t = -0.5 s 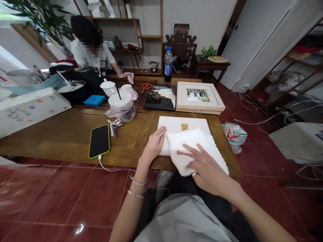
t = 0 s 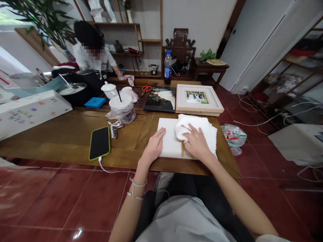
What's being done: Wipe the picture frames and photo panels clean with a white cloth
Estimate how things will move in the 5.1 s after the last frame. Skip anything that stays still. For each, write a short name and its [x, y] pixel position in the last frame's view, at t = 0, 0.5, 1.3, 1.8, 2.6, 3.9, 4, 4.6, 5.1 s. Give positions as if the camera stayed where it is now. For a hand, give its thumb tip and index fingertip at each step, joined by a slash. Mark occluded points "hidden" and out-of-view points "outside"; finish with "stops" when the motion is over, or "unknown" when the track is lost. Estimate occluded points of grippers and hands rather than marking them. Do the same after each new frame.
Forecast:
white cloth: [196, 132] [186, 153] [176, 122] [212, 127] [217, 129] [205, 131] [204, 126] [211, 153] [205, 133]
right hand: [187, 143]/[180, 136] [191, 176]/[177, 178] [173, 128]/[165, 128] [209, 132]/[204, 129] [219, 143]/[210, 137] [207, 142]/[197, 138] [203, 136]/[193, 131] [219, 173]/[206, 174] [206, 146]/[195, 141]

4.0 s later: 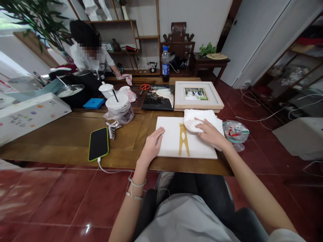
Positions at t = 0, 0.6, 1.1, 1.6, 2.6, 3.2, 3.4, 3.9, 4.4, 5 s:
white cloth: [203, 124] [210, 151] [204, 131] [201, 127] [195, 123] [193, 152] [193, 132] [185, 131] [188, 140] [181, 144]
left hand: [162, 136]/[167, 131] [162, 136]/[167, 131] [162, 136]/[167, 132] [162, 136]/[167, 132] [162, 136]/[166, 131] [162, 136]/[167, 131] [162, 136]/[167, 131] [162, 136]/[167, 131] [162, 136]/[167, 132] [159, 133]/[163, 126]
right hand: [202, 133]/[192, 129] [218, 172]/[205, 172] [205, 143]/[194, 140] [199, 140]/[188, 137] [190, 131]/[180, 128] [206, 172]/[187, 174] [195, 146]/[183, 144] [183, 147]/[173, 147] [201, 155]/[190, 158] [182, 163]/[170, 167]

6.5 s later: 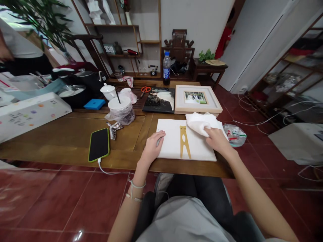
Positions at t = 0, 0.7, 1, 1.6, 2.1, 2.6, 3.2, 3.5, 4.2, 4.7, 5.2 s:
white cloth: [205, 126] [217, 118] [203, 131] [206, 138] [204, 132] [208, 143] [200, 130] [204, 151] [194, 128] [196, 154] [192, 128]
right hand: [209, 136]/[201, 132] [218, 136]/[208, 132] [203, 146]/[193, 141] [216, 155]/[202, 150] [206, 150]/[192, 146] [217, 161]/[203, 156] [199, 143]/[187, 140] [212, 171]/[195, 171] [189, 139]/[178, 135] [205, 177]/[185, 176] [186, 139]/[177, 135]

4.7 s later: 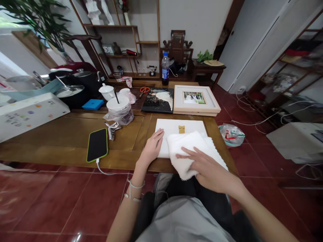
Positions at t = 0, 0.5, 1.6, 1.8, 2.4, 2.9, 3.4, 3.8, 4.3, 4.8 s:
white cloth: [194, 153] [191, 128] [193, 133] [185, 135] [210, 162] [175, 111] [192, 122] [209, 137] [232, 149] [202, 128]
right hand: [203, 176]/[184, 175] [185, 139]/[176, 135] [190, 147]/[179, 142] [176, 149]/[169, 146] [214, 166]/[213, 168] [178, 126]/[169, 126] [196, 132]/[189, 129] [215, 152]/[204, 149] [243, 158]/[240, 164] [201, 140]/[192, 137]

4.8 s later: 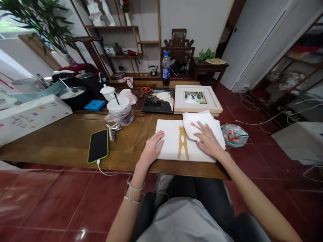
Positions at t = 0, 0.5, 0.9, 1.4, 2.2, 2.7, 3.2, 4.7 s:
white cloth: [203, 129] [210, 157] [203, 133] [204, 138] [200, 131] [197, 151] [193, 133] [180, 153]
right hand: [202, 142]/[192, 138] [220, 180]/[202, 176] [202, 146]/[194, 141] [204, 152]/[194, 146] [191, 134]/[185, 133] [199, 172]/[186, 172] [185, 141]/[180, 137] [171, 173]/[166, 172]

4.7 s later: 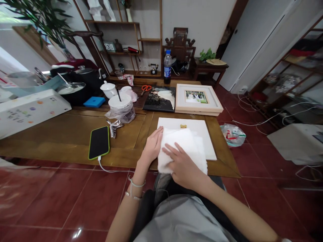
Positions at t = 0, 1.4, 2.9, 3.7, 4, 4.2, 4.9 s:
white cloth: [182, 151] [210, 128] [212, 155] [204, 128] [210, 150] [213, 157] [202, 128]
right hand: [173, 170]/[167, 168] [204, 126]/[202, 127] [224, 175]/[209, 175] [203, 139]/[193, 134] [218, 167]/[203, 165] [226, 178]/[208, 174] [200, 140]/[191, 133]

